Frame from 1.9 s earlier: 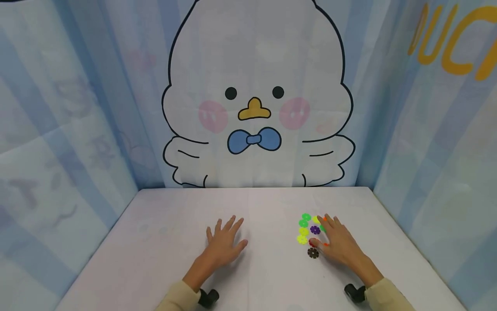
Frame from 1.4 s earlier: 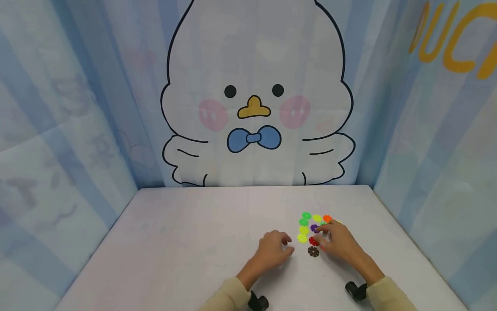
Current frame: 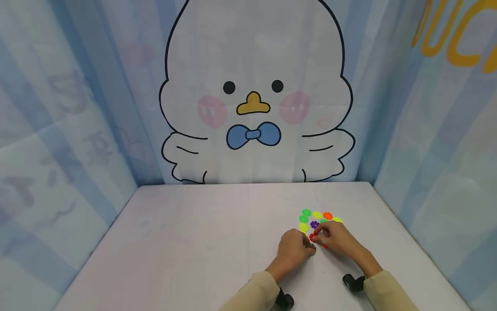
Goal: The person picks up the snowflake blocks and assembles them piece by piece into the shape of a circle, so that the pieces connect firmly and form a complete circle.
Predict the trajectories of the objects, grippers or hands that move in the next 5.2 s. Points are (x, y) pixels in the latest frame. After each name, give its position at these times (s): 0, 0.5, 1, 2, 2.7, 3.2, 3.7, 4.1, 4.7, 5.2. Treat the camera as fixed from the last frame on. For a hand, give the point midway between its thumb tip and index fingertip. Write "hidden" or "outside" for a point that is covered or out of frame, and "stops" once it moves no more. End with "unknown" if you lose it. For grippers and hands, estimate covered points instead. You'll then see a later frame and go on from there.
brown snowflake block: (311, 246) (310, 246) (292, 245) (262, 235) (259, 233) (258, 233) (258, 232) (257, 231) (256, 229) (253, 227)
red snowflake block: (313, 238) (314, 238) (312, 237) (272, 234) (265, 234) (265, 234) (264, 234) (262, 232) stops
left hand: (313, 246) (311, 246) (290, 243) (261, 233) (259, 232) (258, 232) (258, 232) (257, 231) (256, 228) (258, 232)
right hand: (314, 236) (314, 238) (314, 236) (276, 231) (269, 231) (267, 230) stops

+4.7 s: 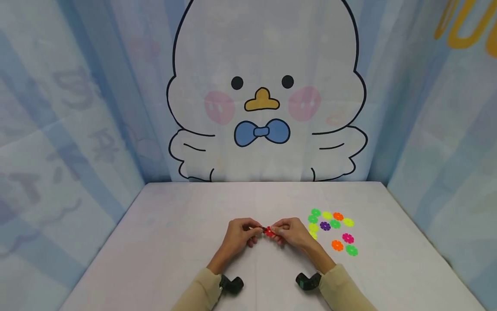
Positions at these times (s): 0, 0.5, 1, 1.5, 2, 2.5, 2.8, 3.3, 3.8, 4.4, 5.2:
green snowflake block: (316, 213) (316, 213) (316, 213) (316, 213) (316, 213) (316, 213) (314, 213) (315, 212) (315, 210) (294, 223) (282, 234)
right hand: (273, 228) (273, 228) (271, 230) (291, 228) (314, 216) (316, 211) (316, 211) (316, 212) (317, 209) (296, 221) (283, 232)

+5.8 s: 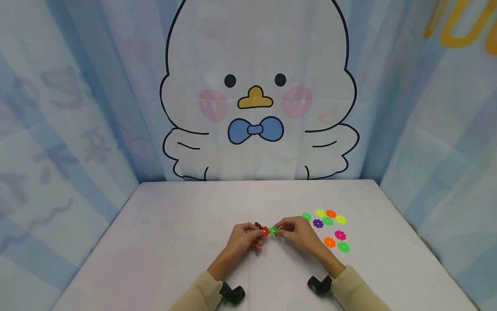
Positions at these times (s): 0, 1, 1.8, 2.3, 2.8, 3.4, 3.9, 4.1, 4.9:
right hand: (276, 229) (274, 232) (273, 232) (273, 232) (273, 231) (289, 219) (306, 213) stops

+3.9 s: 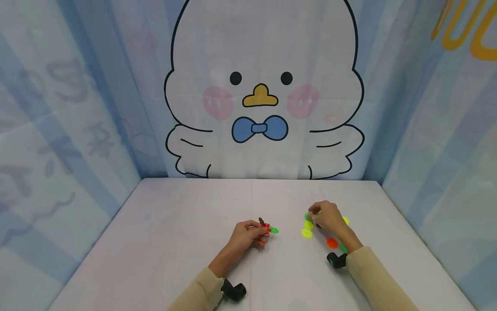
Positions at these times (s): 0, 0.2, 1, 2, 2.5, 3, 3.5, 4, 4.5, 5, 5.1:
green snowflake block: (308, 217) (307, 217) (308, 215) (296, 216) (282, 226) (281, 230) (279, 230) (279, 230) (277, 232) stops
right hand: (309, 213) (309, 215) (307, 215) (297, 214) (283, 223) (282, 227) (281, 226) (280, 227) (281, 229) (278, 229) (276, 230)

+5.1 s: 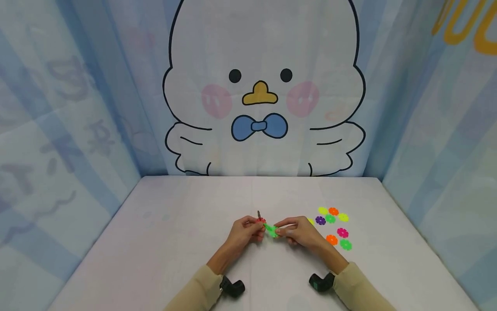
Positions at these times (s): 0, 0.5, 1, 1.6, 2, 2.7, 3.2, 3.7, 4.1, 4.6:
yellow snowflake block: (311, 221) (311, 221) (311, 221) (311, 221) (311, 221) (308, 221) (308, 221) (308, 222) (302, 220) (285, 226)
right hand: (276, 228) (277, 227) (275, 231) (298, 218) (309, 218) (308, 221) (308, 220) (309, 220) (303, 219) (288, 224)

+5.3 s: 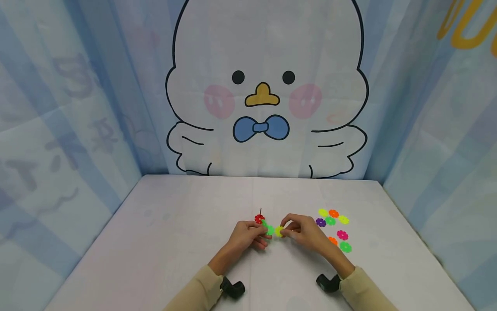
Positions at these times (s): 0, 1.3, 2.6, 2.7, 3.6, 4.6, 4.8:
yellow snowflake block: hidden hidden hidden hidden (305, 231) (293, 231) (287, 231)
right hand: (282, 229) (278, 232) (284, 229) (290, 228) (306, 232) (293, 229) (289, 228)

